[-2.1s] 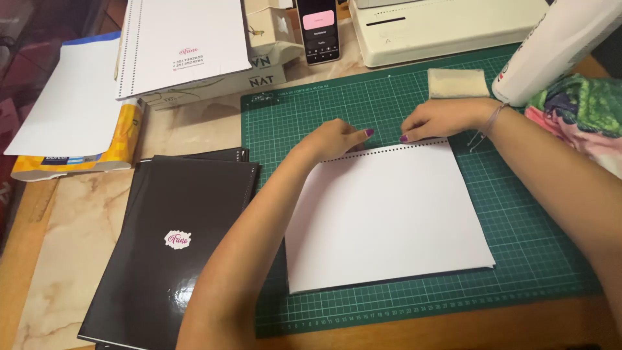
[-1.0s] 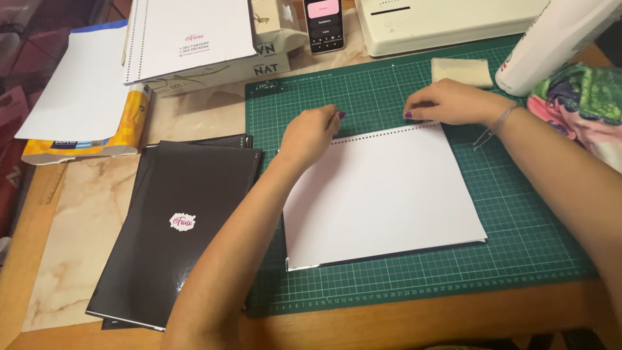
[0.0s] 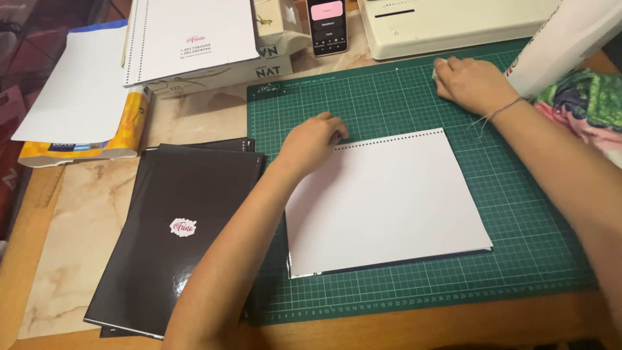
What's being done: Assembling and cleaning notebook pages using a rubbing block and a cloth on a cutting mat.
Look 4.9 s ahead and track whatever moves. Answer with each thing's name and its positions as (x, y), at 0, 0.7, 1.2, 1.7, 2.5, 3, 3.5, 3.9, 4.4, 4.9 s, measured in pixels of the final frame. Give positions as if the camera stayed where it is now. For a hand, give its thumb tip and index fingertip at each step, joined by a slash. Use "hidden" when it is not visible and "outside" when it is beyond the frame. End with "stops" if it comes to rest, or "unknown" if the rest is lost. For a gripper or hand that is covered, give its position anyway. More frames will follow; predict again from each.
cream rubbing block: (457, 78) (365, 155) (362, 160) (360, 151) (359, 150) (356, 153) (356, 155) (352, 156) (351, 155) (343, 153)
left hand: (331, 134)/(344, 138) (359, 144)/(361, 105) (360, 147)/(365, 106) (358, 145)/(364, 104) (358, 146)/(364, 105) (356, 145)/(363, 108) (352, 143)/(359, 107) (356, 138)/(361, 104) (358, 140)/(359, 106) (338, 145)/(337, 107)
right hand: (437, 80)/(441, 64) (367, 158)/(355, 154) (366, 170)/(356, 161) (369, 159)/(356, 152) (366, 158)/(358, 151) (366, 162)/(358, 156) (370, 164)/(355, 155) (365, 168)/(362, 157) (365, 165)/(363, 156) (359, 160)/(355, 152)

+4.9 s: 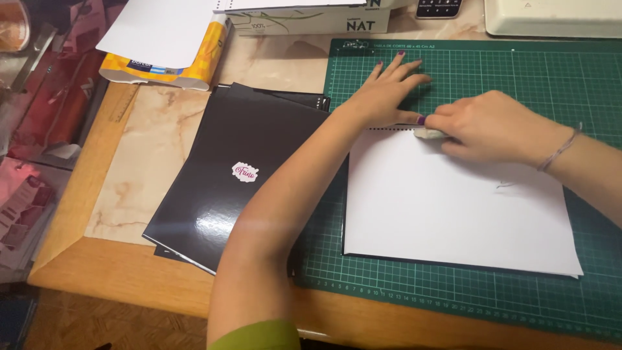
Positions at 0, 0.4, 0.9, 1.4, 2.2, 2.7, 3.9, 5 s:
cream rubbing block: (436, 131) (455, 106) (504, 65) (491, 81) (453, 145) (454, 141) (440, 174) (454, 142)
left hand: (420, 122)/(430, 79) (414, 128)/(426, 86) (479, 88)/(472, 96) (479, 89)/(474, 78) (449, 129)/(473, 81) (449, 130)/(470, 84) stops
right hand: (444, 143)/(440, 134) (465, 118)/(458, 116) (501, 67)/(517, 51) (519, 79)/(520, 80) (458, 156)/(445, 145) (464, 150)/(452, 143) (459, 176)/(442, 179) (471, 146)/(456, 146)

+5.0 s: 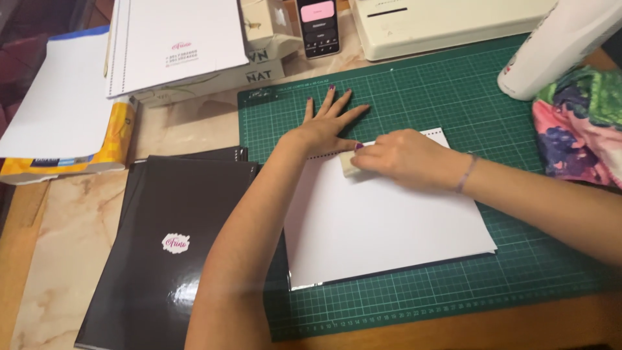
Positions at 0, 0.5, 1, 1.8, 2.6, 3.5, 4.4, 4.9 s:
cream rubbing block: (360, 162) (363, 202) (362, 239) (349, 180) (321, 215) (294, 177) (304, 181) (318, 164)
left hand: (362, 149)/(366, 108) (362, 149)/(365, 109) (362, 149)/(366, 109) (360, 146)/(370, 104) (318, 156)/(322, 107) stops
right hand: (373, 162)/(362, 166) (380, 203)/(370, 201) (376, 238)/(362, 240) (363, 186)/(353, 180) (333, 218)/(324, 217) (298, 183)/(290, 180) (305, 182)/(300, 179) (328, 164)/(322, 161)

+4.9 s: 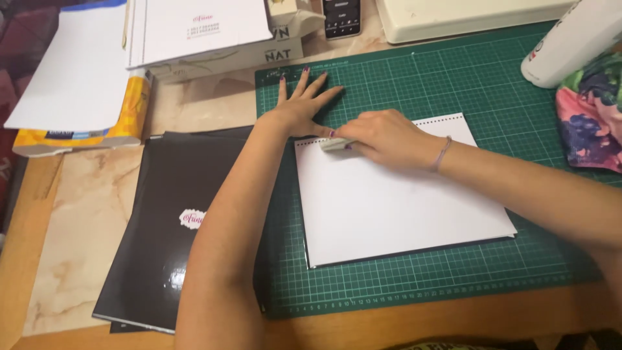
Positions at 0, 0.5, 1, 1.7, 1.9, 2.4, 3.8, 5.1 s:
cream rubbing block: (340, 144) (348, 153) (373, 222) (421, 142) (432, 186) (441, 113) (443, 176) (441, 171)
left hand: (334, 139)/(340, 90) (333, 140)/(339, 91) (332, 137)/(342, 89) (407, 128)/(421, 78) (408, 123)/(420, 79) (421, 111)/(438, 64) (429, 120)/(444, 87) (409, 151)/(422, 135)
right hand: (351, 144)/(344, 142) (355, 154)/(345, 155) (379, 226)/(362, 220) (438, 143)/(417, 139) (453, 187)/(432, 183) (456, 116)/(439, 107) (456, 176)/(441, 167) (453, 173)/(437, 167)

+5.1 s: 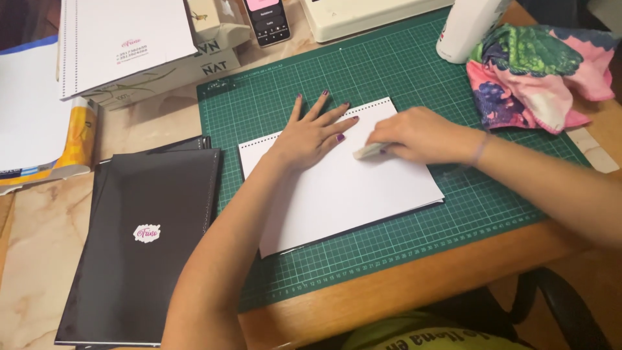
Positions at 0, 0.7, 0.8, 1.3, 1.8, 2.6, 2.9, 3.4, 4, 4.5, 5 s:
cream rubbing block: (374, 150) (371, 139) (380, 153) (386, 164) (380, 202) (401, 175) (411, 179) (356, 191) (309, 176) (308, 152) (328, 141)
left hand: (343, 136)/(355, 121) (343, 137)/(354, 121) (343, 136)/(354, 120) (342, 138)/(355, 122) (343, 137)/(356, 122) (342, 138)/(355, 124) (341, 137)/(358, 121) (343, 136)/(355, 120) (301, 142)/(313, 126) stops
right hand: (384, 150)/(370, 147) (385, 142)/(370, 136) (395, 155)/(378, 149) (402, 164)/(383, 159) (397, 197)/(373, 201) (413, 185)/(392, 209) (421, 167)/(393, 189) (365, 194)/(345, 193) (311, 184)/(308, 177) (313, 155)/(312, 151) (328, 149)/(330, 140)

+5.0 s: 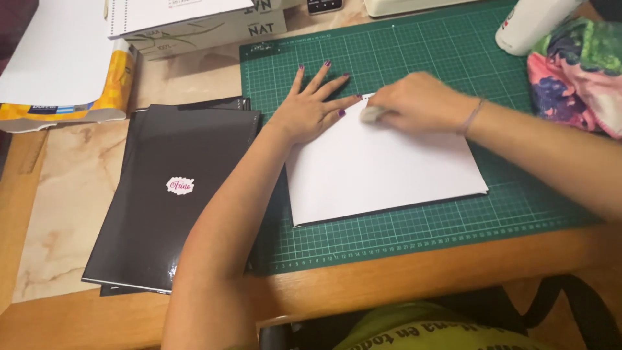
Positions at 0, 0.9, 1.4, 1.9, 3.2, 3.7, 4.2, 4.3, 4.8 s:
cream rubbing block: (375, 114) (362, 130) (364, 131) (315, 136) (338, 143) (378, 165) (309, 187) stops
left hand: (344, 113)/(360, 96) (427, 190)/(418, 150) (439, 200)/(415, 160) (438, 202)/(415, 159) (439, 203)/(409, 151) (461, 229)/(425, 173) (464, 228)/(429, 175) (461, 227)/(427, 170) (461, 225)/(435, 183)
right hand: (375, 121)/(376, 113) (370, 127)/(351, 130) (363, 144)/(354, 143) (309, 144)/(305, 145) (337, 157)/(326, 157) (387, 185)/(372, 192) (304, 206)/(310, 208) (304, 211)/(305, 209) (306, 203)/(299, 215)

